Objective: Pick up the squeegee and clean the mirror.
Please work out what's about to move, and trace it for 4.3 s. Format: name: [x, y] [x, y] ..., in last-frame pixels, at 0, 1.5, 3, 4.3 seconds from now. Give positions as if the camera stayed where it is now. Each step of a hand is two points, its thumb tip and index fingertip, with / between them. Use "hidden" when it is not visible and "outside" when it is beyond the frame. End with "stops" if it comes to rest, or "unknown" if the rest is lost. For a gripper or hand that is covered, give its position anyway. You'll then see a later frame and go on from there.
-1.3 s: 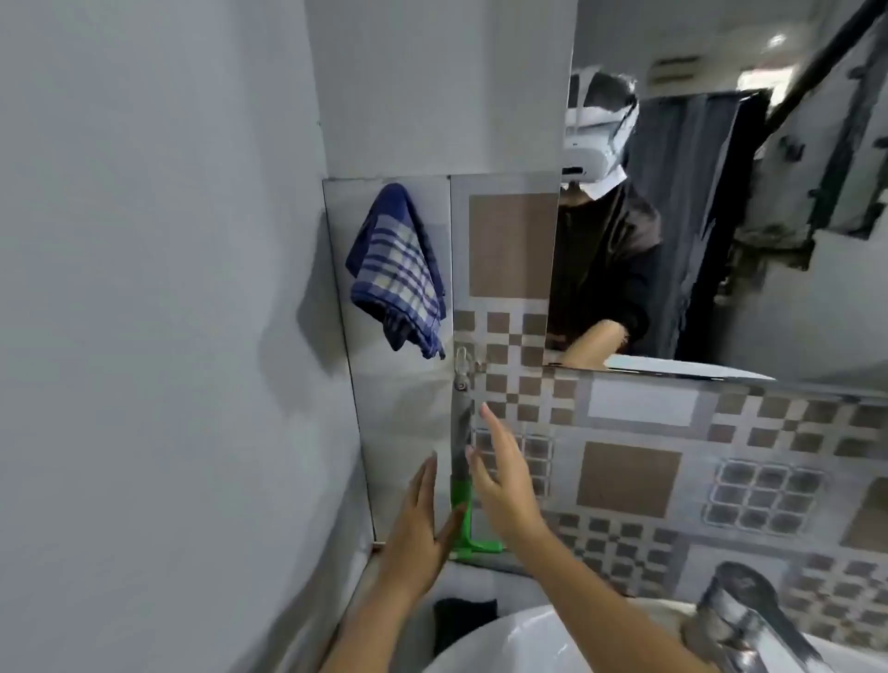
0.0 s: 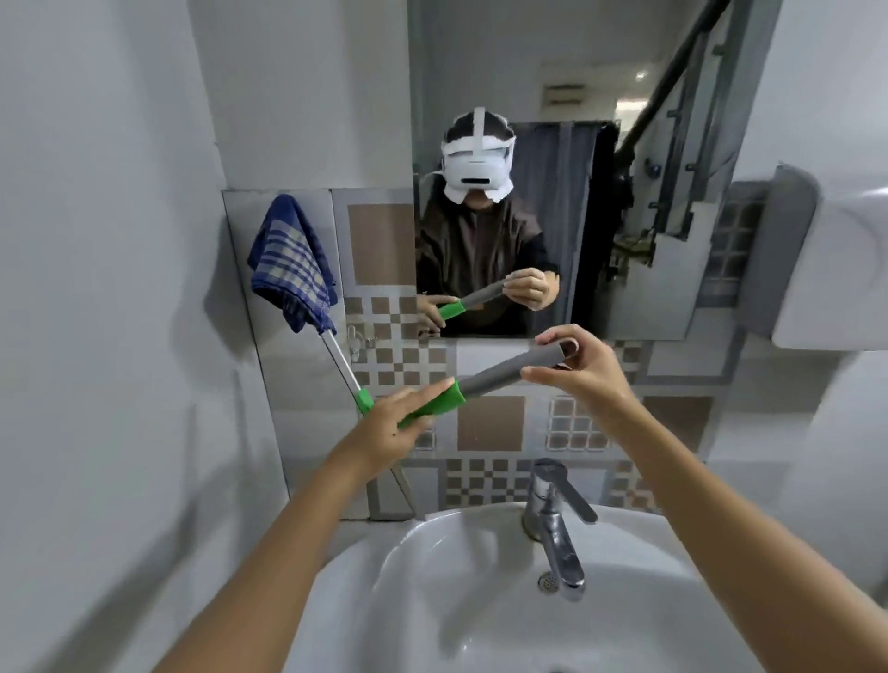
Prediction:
green and gray squeegee: [437, 401] outside outside outside
left hand: [432, 416]/[453, 373] [439, 86]/[404, 54] [497, 186]/[433, 117] [490, 203]/[452, 146]
right hand: [523, 376]/[538, 348] outside outside [586, 34]/[594, 35]

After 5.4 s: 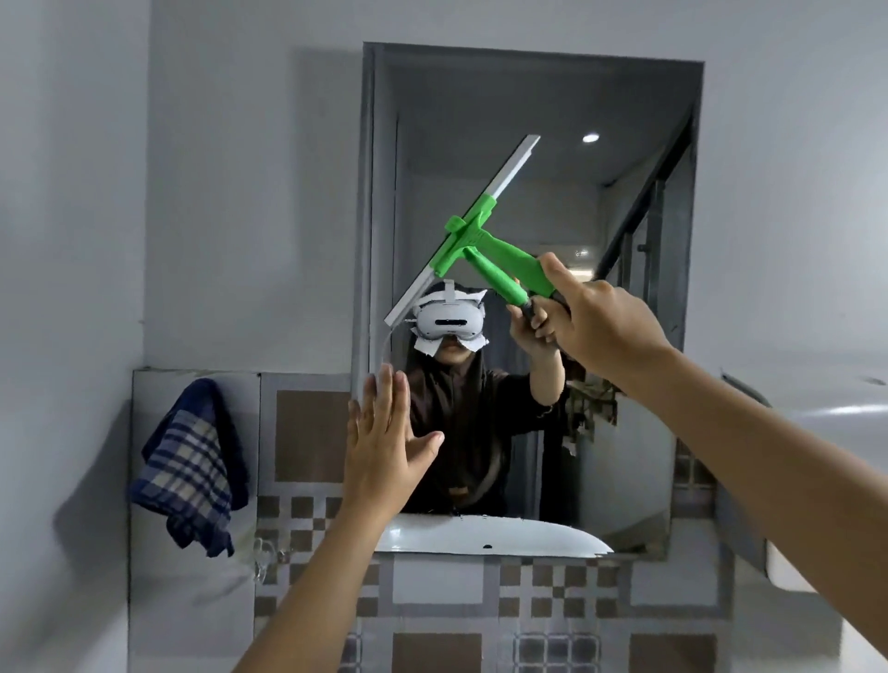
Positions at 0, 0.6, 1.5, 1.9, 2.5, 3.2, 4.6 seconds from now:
green and gray squeegee: [511, 261] [602, 287] [605, 372] [558, 378] [497, 383] [451, 393] [586, 386]
left hand: [441, 436]/[397, 374] [458, 438]/[409, 371] [443, 440]/[402, 373] [436, 448]/[404, 377] [426, 487]/[403, 413] [424, 497]/[402, 435] [413, 357]/[387, 313]
right hand: [541, 296]/[545, 249] [638, 323]/[631, 274] [596, 416]/[627, 384] [531, 408]/[550, 396] [472, 417]/[506, 396] [434, 436]/[477, 402] [641, 435]/[626, 381]

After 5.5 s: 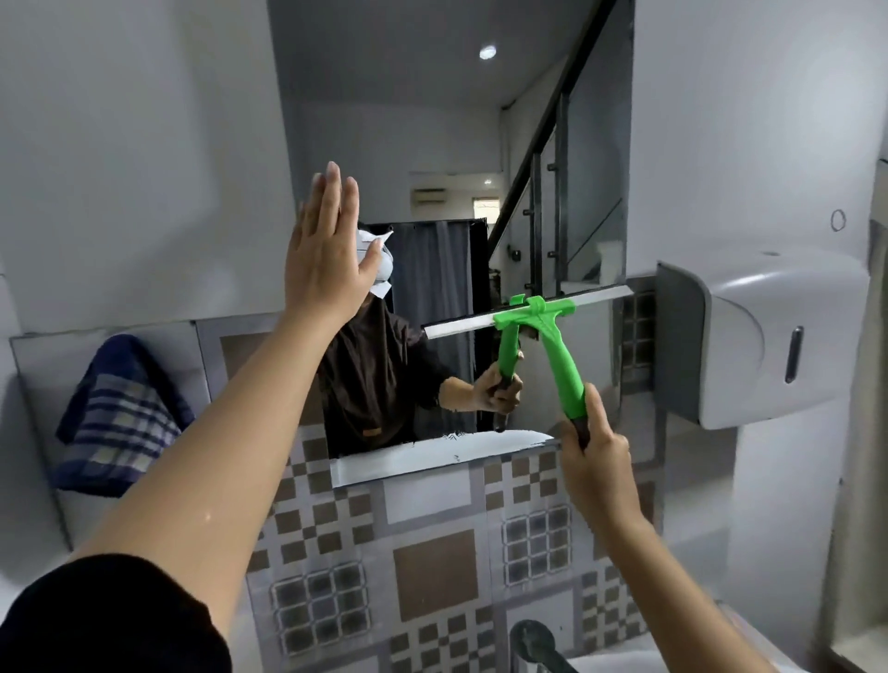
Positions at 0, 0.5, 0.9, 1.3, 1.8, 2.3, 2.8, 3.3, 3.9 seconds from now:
green and gray squeegee: [563, 369] [493, 420] [442, 449] [459, 446] [572, 435] [581, 451] [528, 481] [450, 525] [455, 556]
left hand: [375, 238]/[346, 177] [374, 254]/[348, 192] [373, 272]/[350, 211] [375, 297]/[351, 241] [379, 298]/[350, 250] [382, 302]/[350, 250] [380, 330]/[357, 272] [376, 360]/[366, 304] [374, 374]/[366, 319]
right hand: [561, 417]/[580, 377] [468, 464]/[493, 437] [425, 506]/[462, 463] [473, 514]/[487, 455] [590, 489]/[600, 444] [577, 499]/[594, 463] [508, 513]/[512, 508] [438, 584]/[464, 539] [447, 623]/[474, 564]

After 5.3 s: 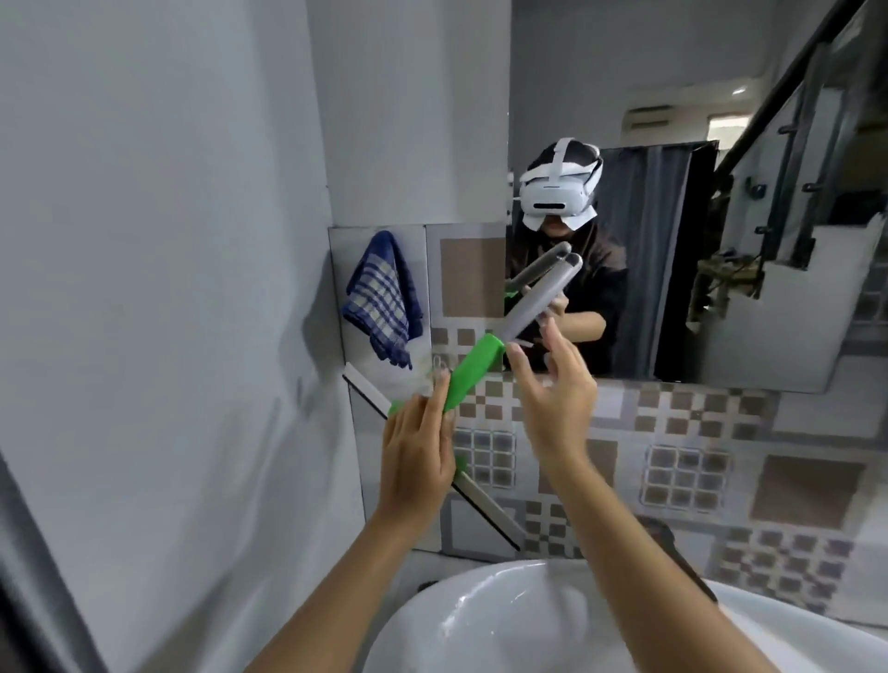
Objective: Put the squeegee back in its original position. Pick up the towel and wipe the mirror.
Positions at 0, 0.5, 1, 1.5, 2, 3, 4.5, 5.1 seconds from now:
green and gray squeegee: [472, 370] [391, 427] [407, 468] [424, 474] [418, 474] [414, 427] [414, 427] hidden
blue plaid towel: [383, 298] [383, 298] [383, 298] [383, 298] [383, 298] [383, 298] [539, 283] [704, 138]
left hand: [451, 412]/[441, 372] [426, 471]/[408, 422] [437, 523]/[414, 475] [449, 534]/[429, 484] [441, 534]/[419, 487] [390, 442]/[392, 423] [509, 225]/[515, 214] [728, 32]/[726, 35]
right hand: [511, 346]/[543, 317] [414, 416]/[444, 368] [420, 476]/[440, 424] [435, 486]/[451, 441] [427, 491]/[441, 444] [444, 434]/[453, 402] [560, 215]/[546, 205] [806, 33]/outside

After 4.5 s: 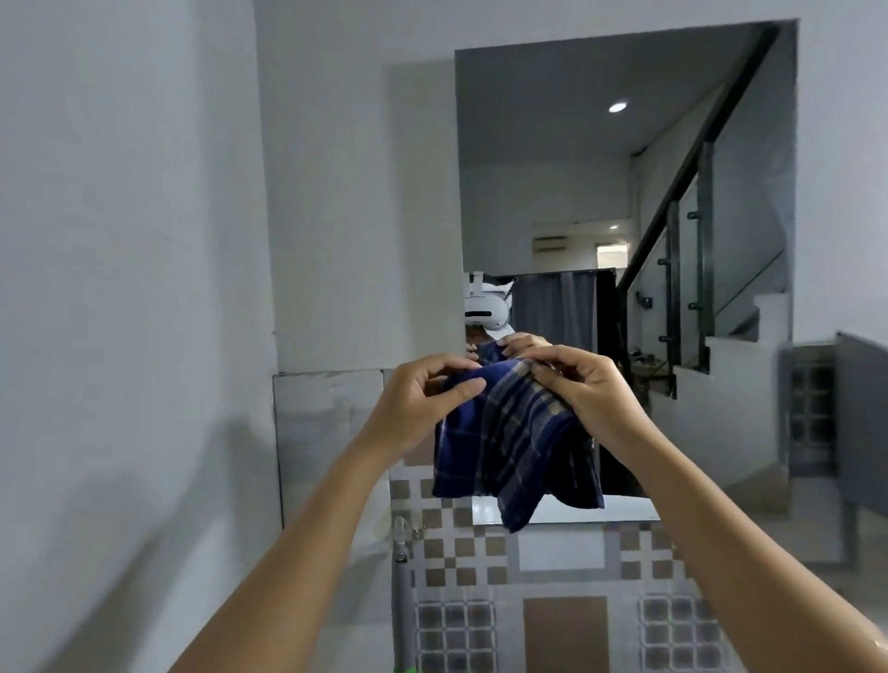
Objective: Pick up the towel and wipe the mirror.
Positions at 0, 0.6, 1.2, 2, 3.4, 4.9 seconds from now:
blue plaid towel: [516, 437] [632, 299] [638, 230] [577, 86] [642, 168] [639, 285]
left hand: [481, 382]/[485, 369] [642, 218]/[641, 220] [533, 198]/[520, 175] [520, 254]/[498, 213] [520, 325]/[501, 288] [519, 216]/[513, 169]
right hand: [529, 369]/[516, 361] [710, 228]/[709, 197] [596, 208]/[632, 167] [522, 100]/[531, 41] [583, 196]/[578, 144] [591, 256]/[642, 220]

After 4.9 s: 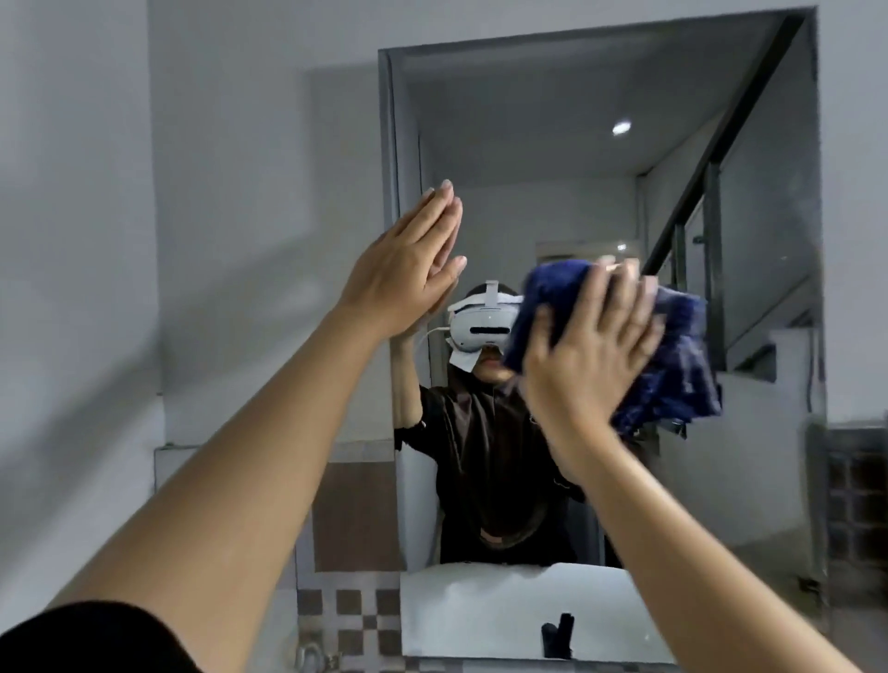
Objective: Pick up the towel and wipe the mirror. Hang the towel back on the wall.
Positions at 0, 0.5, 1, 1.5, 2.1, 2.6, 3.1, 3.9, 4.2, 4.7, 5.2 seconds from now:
blue plaid towel: [617, 344] [736, 460] [524, 539] [692, 618] [469, 606] [438, 612] outside outside [233, 534] [226, 566] [212, 573]
left hand: [460, 254]/[453, 194] [471, 283]/[451, 229] [474, 315]/[454, 256] [472, 318]/[450, 271] [404, 549]/[407, 525] [398, 538]/[405, 523] outside [167, 578]/[182, 559] [172, 439]/[191, 432] [193, 475]/[204, 466] [197, 506]/[216, 477]
right hand: [553, 307]/[618, 261] [669, 425]/[723, 378] [480, 580]/[451, 525] [673, 553]/[741, 559] [413, 551]/[473, 524] [425, 630]/[463, 559] outside [256, 556]/[254, 544] [245, 432]/[244, 428] [259, 486]/[249, 468] [218, 500]/[237, 468]

